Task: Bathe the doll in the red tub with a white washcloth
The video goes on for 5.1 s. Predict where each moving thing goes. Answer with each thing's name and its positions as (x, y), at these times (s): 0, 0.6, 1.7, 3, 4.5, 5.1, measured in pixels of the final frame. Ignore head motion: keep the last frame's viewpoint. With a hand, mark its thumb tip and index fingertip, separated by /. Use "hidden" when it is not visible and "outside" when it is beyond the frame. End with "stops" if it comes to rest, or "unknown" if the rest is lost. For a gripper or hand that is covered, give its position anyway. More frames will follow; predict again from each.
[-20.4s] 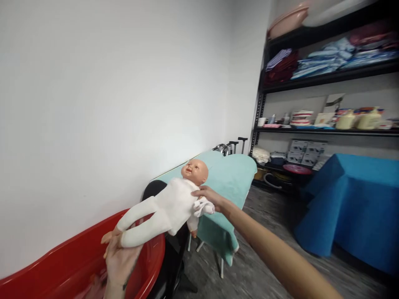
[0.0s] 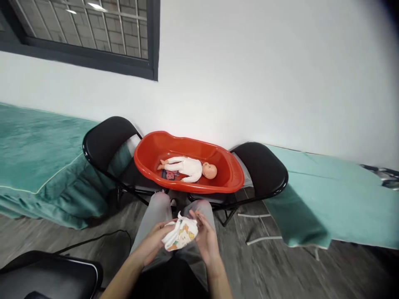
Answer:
white washcloth with cartoon print: (180, 233) (177, 228) (177, 239) (185, 235) (188, 228) (188, 231)
left hand: (176, 226)/(179, 221) (172, 222)/(170, 207) (171, 221)/(174, 221) (179, 232)/(182, 223) (180, 234)/(182, 224) (169, 226)/(168, 218)
right hand: (200, 217)/(196, 214) (200, 217)/(176, 213) (189, 222)/(184, 223) (201, 217)/(196, 217) (191, 224)/(188, 214) (188, 227)/(188, 212)

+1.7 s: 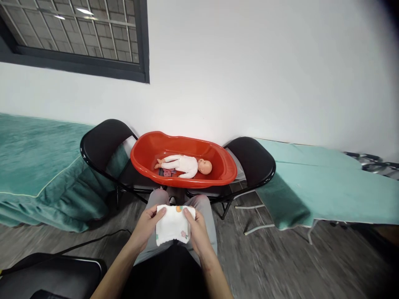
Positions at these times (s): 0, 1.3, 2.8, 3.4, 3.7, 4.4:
white washcloth with cartoon print: (174, 224) (181, 221) (183, 214) (183, 216) stops
left hand: (168, 209)/(171, 210) (175, 217)/(179, 211) (175, 219)/(178, 211) (166, 213)/(165, 207) (164, 211)/(164, 214) (159, 208)/(159, 211)
right hand: (184, 209)/(180, 211) (195, 204)/(191, 206) (186, 209)/(183, 202) (183, 212)/(183, 201) stops

